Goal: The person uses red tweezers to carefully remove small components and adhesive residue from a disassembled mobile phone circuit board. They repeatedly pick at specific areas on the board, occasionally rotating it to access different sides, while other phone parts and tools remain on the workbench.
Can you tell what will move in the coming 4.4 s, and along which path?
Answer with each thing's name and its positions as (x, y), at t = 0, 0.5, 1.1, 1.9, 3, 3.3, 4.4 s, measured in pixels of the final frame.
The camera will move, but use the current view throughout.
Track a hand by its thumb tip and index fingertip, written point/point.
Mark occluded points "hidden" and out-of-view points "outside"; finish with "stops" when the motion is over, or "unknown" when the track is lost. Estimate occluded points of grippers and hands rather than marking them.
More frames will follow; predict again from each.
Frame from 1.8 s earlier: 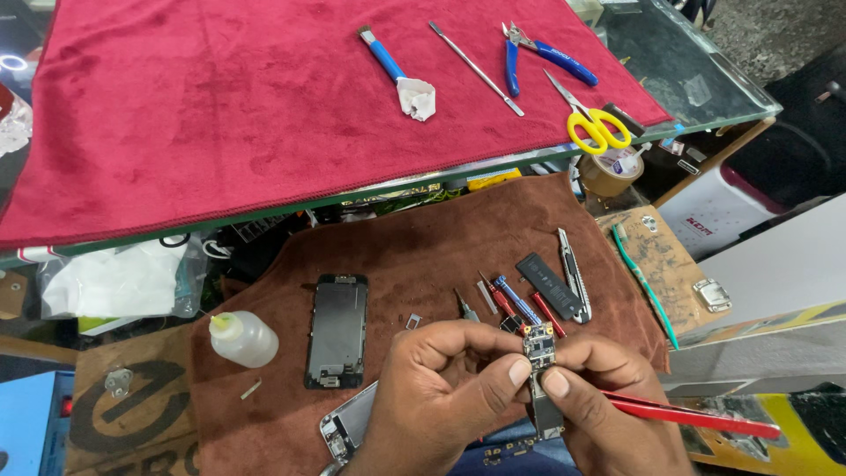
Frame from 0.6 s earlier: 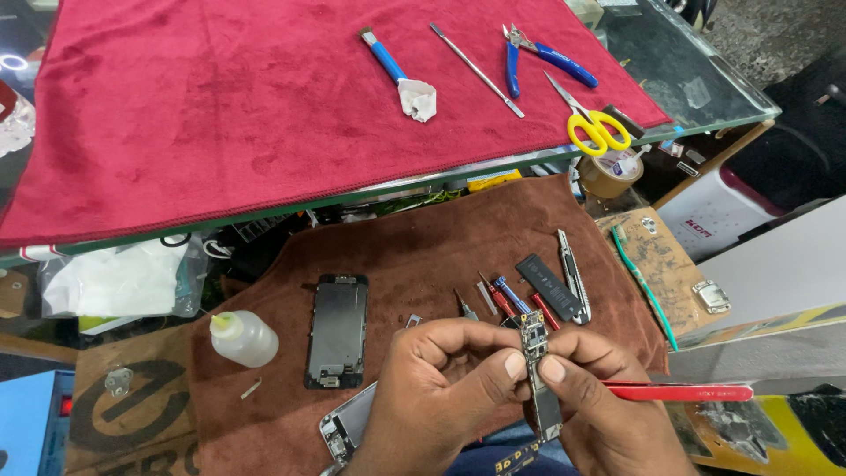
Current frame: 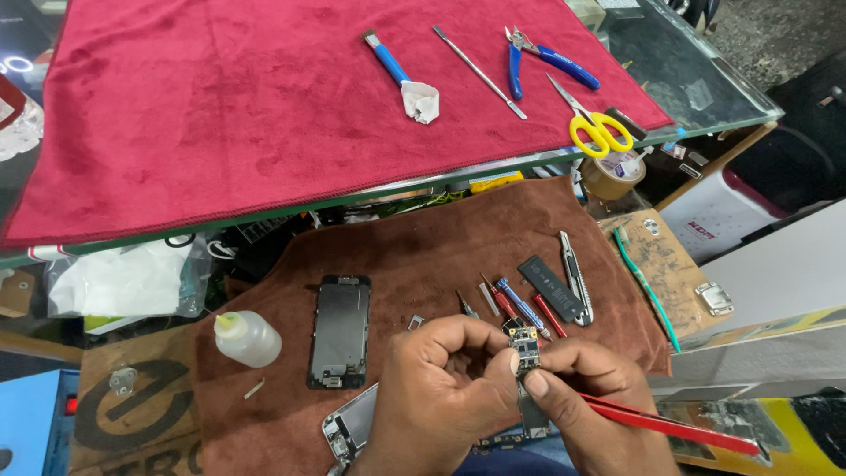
phone circuit board: (529, 385) (532, 376) (552, 377) (487, 334) (471, 337) (466, 337) (463, 325)
red tweezers: (657, 424) (653, 424) (648, 377) (626, 404) (617, 425) (624, 423) (635, 406)
left hand: (516, 358)/(513, 357) (522, 362)/(521, 352) (539, 413)/(558, 402) (478, 339)/(482, 303) (473, 342)/(468, 305) (470, 348)/(482, 292) (466, 319)/(472, 310)
right hand: (534, 379)/(530, 378) (543, 369)/(536, 359) (590, 342)/(546, 357) (608, 372)/(620, 332) (596, 430)/(625, 404) (606, 421)/(623, 398) (567, 380)/(578, 371)

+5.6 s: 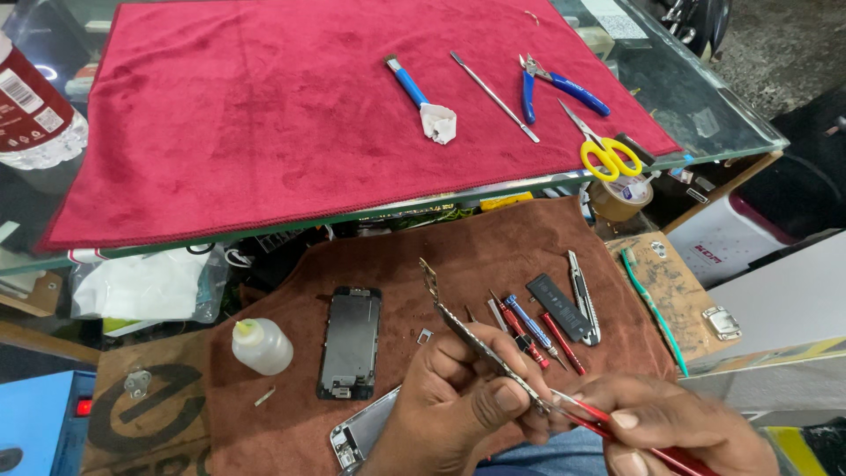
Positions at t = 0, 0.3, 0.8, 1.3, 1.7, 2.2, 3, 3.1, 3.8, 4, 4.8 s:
phone circuit board: (486, 353) (484, 351) (495, 360) (500, 365) (502, 361) (492, 366) (484, 381) (485, 377) (496, 387) (488, 384) (483, 376)
red tweezers: (641, 442) (638, 436) (588, 432) (588, 443) (590, 444) (602, 434) (599, 442) (597, 444) (607, 458) (607, 442) (691, 425)
left hand: (515, 389)/(521, 375) (515, 388)/(520, 374) (515, 397)/(530, 396) (520, 398)/(534, 397) (526, 396)/(537, 393) (532, 408)/(537, 408) (524, 419)/(516, 394) (524, 416)/(520, 394) (540, 427)/(535, 405) (539, 419)/(529, 398) (536, 407)/(533, 392)
right hand: (614, 448)/(602, 404) (615, 451)/(608, 416) (620, 425)/(591, 387) (613, 466)/(575, 426) (614, 473)/(580, 427) (617, 458)/(628, 406) (576, 460)/(567, 434) outside/(630, 421) outside/(627, 444) (600, 469)/(578, 405) (657, 422)/(632, 409)

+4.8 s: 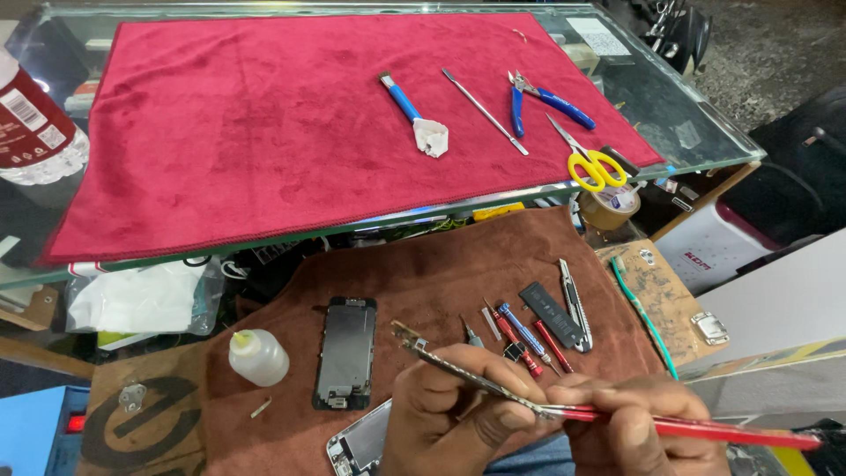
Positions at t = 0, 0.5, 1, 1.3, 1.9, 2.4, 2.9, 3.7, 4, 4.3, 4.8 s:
phone circuit board: (478, 381) (490, 380) (488, 381) (488, 391) (482, 386) (494, 379) (492, 369) (489, 377) (487, 375) (487, 376) (488, 383)
red tweezers: (681, 427) (636, 441) (606, 453) (609, 463) (674, 435) (706, 400) (632, 444) (657, 445) (656, 449) (655, 450) (645, 453)
left hand: (530, 410)/(527, 396) (533, 410)/(531, 398) (534, 417)/(534, 405) (542, 427)/(535, 409) (535, 410)/(527, 394) (542, 407)/(540, 393) (537, 399)/(541, 391) (533, 396)/(533, 383) (531, 395)/(527, 381) (531, 397)/(529, 381) (534, 401)/(527, 386)
right hand: (648, 424)/(624, 413) (678, 462)/(656, 429) (633, 470)/(627, 432) (650, 475)/(626, 447) (634, 429)/(618, 410) (668, 412)/(665, 395) (616, 446)/(644, 427) (608, 447)/(623, 415) (611, 437)/(634, 416) (613, 442)/(635, 419) (613, 455)/(629, 434)

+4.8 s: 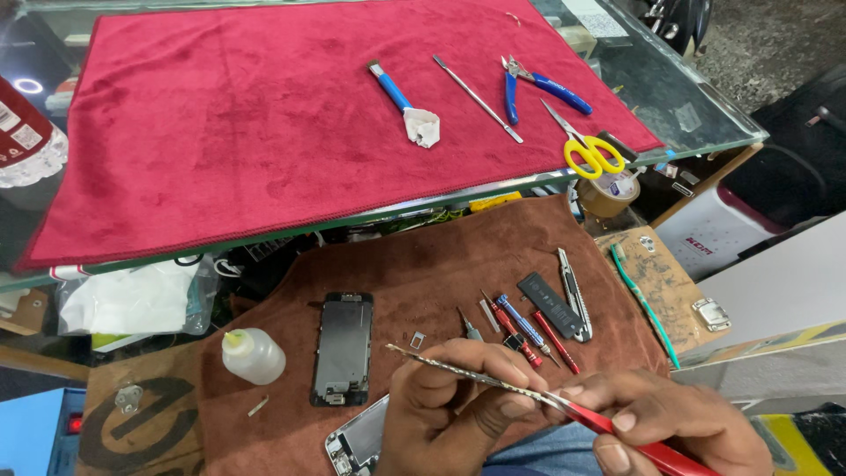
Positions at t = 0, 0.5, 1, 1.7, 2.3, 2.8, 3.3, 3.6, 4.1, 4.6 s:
phone circuit board: (480, 378) (481, 375) (482, 379) (478, 372) (470, 386) (473, 406) (468, 420) (472, 419) stops
red tweezers: (641, 444) (620, 440) (607, 433) (603, 432) (638, 443) (625, 432) (616, 426) (609, 431) (602, 430) (609, 428)
left hand: (527, 396)/(520, 380) (528, 407)/(524, 390) (525, 402)/(518, 386) (521, 402)/(521, 386) (522, 397)/(506, 378) (536, 398)/(519, 384) (523, 398)/(518, 388) (543, 408)/(519, 391) (543, 405)/(524, 395) (535, 409)/(517, 394)
right hand: (609, 446)/(625, 426) (614, 465)/(624, 435) (626, 426)/(602, 406) (620, 426)/(608, 393) (631, 461)/(658, 430) (610, 433)/(648, 421) (607, 429)/(633, 427) (600, 447)/(637, 417) (619, 450)/(649, 423) (625, 448)/(648, 423)

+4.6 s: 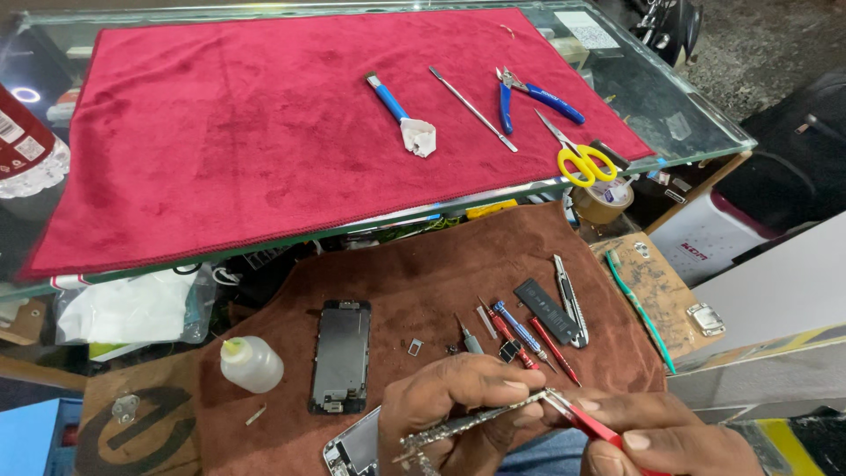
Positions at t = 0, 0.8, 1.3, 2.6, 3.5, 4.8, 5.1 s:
red tweezers: (603, 431) (603, 435) (593, 453) (604, 459) (602, 455) (600, 453) (594, 454)
left hand: (527, 409)/(510, 395) (528, 410)/(516, 398) (542, 420)/(509, 406) (531, 444)/(516, 421) (531, 453)/(520, 435) (528, 438)/(514, 429) (539, 428)/(523, 417)
right hand: (618, 451)/(640, 425) (607, 436)/(575, 418) outside/(588, 429) (641, 462)/(598, 442) (640, 447)/(608, 435) outside/(650, 461) outside/(621, 448)

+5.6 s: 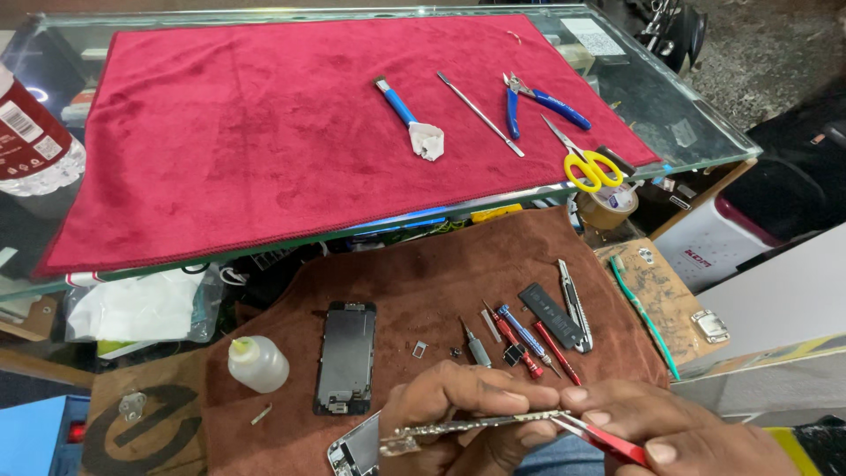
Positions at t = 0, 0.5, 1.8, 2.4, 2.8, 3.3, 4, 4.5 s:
phone circuit board: (473, 424) (465, 423) (472, 438) (478, 439) (493, 443) (491, 437) (486, 444) (485, 434)
red tweezers: (613, 443) (602, 450) (598, 443) (594, 458) (613, 458) (609, 457) (591, 465) (598, 459)
left hand: (541, 421)/(510, 407) (533, 427)/(515, 413) (534, 446)/(526, 426) (528, 446)/(513, 421) (501, 430)/(520, 428) (538, 431)/(524, 408) (571, 474)/(551, 444) (539, 427)/(516, 409)
right hand: outside/(643, 441) (627, 437)/(594, 415) (623, 469)/(613, 427) outside/(599, 435) outside/(645, 466) outside/(639, 459) outside/(605, 445) outside/(631, 455)

